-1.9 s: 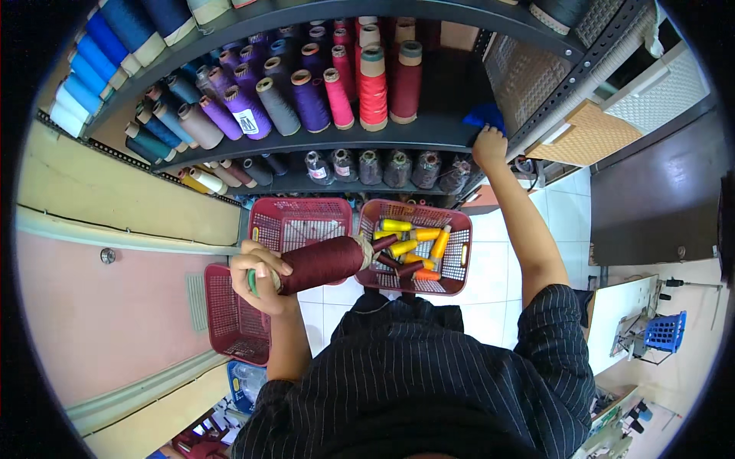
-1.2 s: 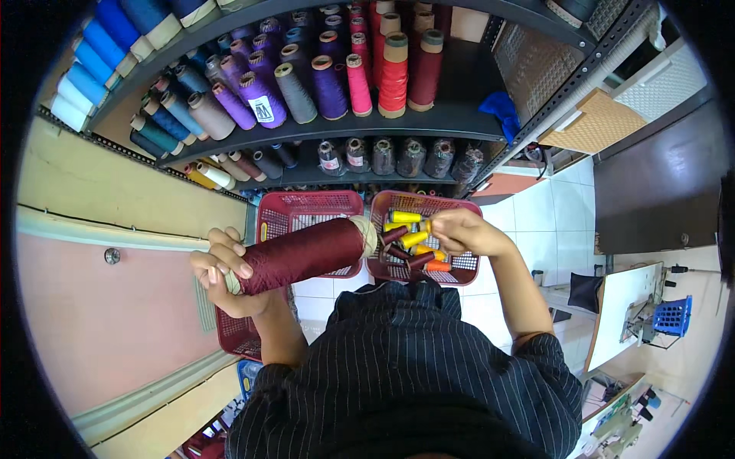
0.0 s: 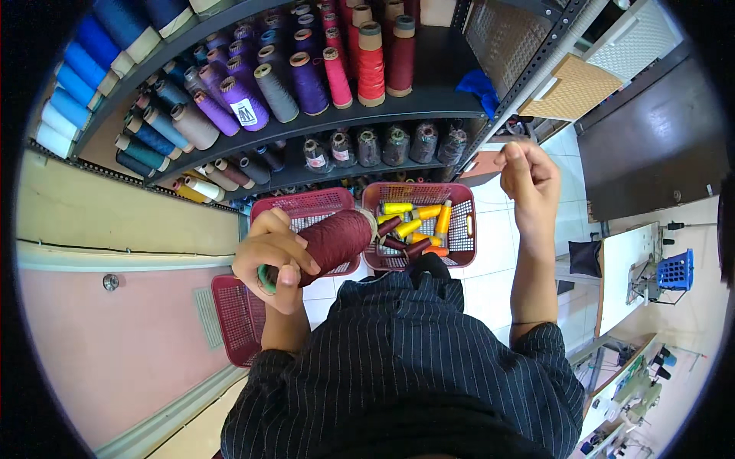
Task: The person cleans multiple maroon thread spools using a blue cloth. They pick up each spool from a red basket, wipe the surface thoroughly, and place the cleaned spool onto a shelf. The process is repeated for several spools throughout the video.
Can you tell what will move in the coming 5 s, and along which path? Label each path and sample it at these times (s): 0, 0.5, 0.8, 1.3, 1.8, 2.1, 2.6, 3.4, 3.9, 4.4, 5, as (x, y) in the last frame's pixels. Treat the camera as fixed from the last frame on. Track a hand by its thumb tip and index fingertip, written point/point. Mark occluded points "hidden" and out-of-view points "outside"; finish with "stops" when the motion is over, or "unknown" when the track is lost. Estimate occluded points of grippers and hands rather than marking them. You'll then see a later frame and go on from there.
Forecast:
dark maroon thread spool: (331, 242) (337, 278) (304, 223) (432, 233) (506, 257) (565, 295) (513, 242) (456, 65) (428, 28) (424, 24) (419, 19)
left hand: (298, 267)/(294, 267) (238, 220)/(250, 228) (230, 196)/(244, 188) (356, 212)/(356, 217) (379, 253)/(393, 255) (484, 287)/(482, 289) (486, 222)/(484, 228) (459, 93)/(431, 63) (448, 71)/(429, 49) (447, 71)/(434, 55) (450, 81)/(432, 62)
right hand: (510, 148)/(497, 161) (502, 122)/(491, 129) (421, 201)/(420, 201) (493, 259)/(502, 254) (490, 279)/(494, 273) (512, 272)/(520, 268) (483, 212)/(478, 216) (431, 98)/(451, 80) (411, 43)/(430, 28) (405, 38)/(413, 26) (430, 70)/(446, 59)

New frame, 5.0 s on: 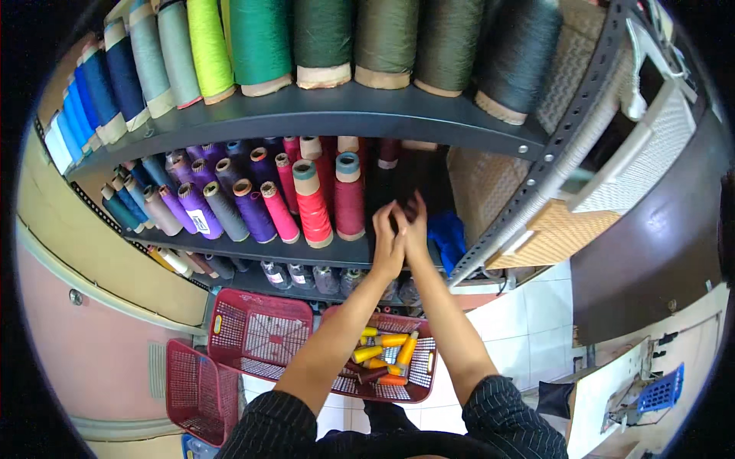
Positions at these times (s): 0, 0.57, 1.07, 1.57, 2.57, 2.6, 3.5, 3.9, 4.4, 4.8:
light maroon thread spool: (345, 348) (345, 348) (345, 348) (345, 348) (346, 346) (347, 347) (364, 369) (311, 360) (232, 364) (249, 365)
blue cloth: (448, 235) (448, 235) (448, 235) (448, 235) (448, 235) (448, 235) (448, 235) (448, 235) (445, 228) (387, 322)
left hand: (405, 229)/(390, 203) (281, 377)/(274, 351) (245, 387)/(244, 366) (293, 380)/(291, 369) (327, 347)/(325, 351) (329, 347)/(326, 351) (338, 390)/(335, 386) (307, 343)/(322, 339) (223, 346)/(239, 346) (244, 339)/(263, 347)
right hand: (392, 208)/(417, 194) (423, 390)/(456, 372) (401, 422)/(437, 410) (406, 403)/(430, 397) (353, 351)/(363, 342) (352, 348)/(363, 340) (352, 373)/(373, 370) (331, 365)/(347, 342) (443, 251)/(449, 242) (402, 324)/(409, 323)

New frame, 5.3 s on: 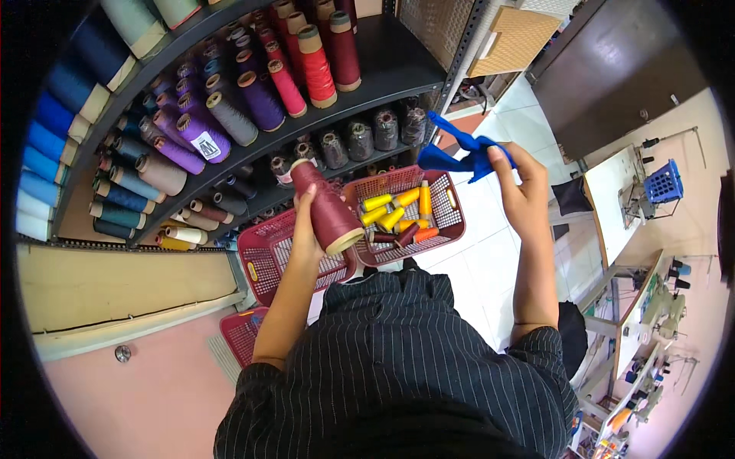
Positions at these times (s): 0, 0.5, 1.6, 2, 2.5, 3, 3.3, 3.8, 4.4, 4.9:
light maroon thread spool: (326, 209) (307, 187) (324, 238) (326, 293) (323, 232) (342, 265) (326, 262) (352, 250) (365, 261) (369, 250)
blue cloth: (462, 153) (328, 243) (445, 177) (351, 218) (410, 230) (372, 229) (396, 206) (456, 190) (415, 178) (420, 202)
left hand: (309, 187)/(322, 188) (312, 202)/(287, 166) (296, 280)/(297, 190) (343, 331)/(286, 262) (324, 247)/(318, 202) (345, 313)/(341, 241) (308, 322)/(301, 250) (307, 206)/(344, 209) (343, 217)/(388, 197) (351, 208)/(387, 190)
right hand: (495, 151)/(491, 158) (324, 237)/(324, 161) (477, 183)/(434, 156) (382, 215)/(355, 232) (384, 260)/(371, 201) (388, 236)/(369, 224) (411, 196)/(413, 218) (500, 170)/(475, 159) (456, 159)/(420, 151) (451, 197)/(445, 179)

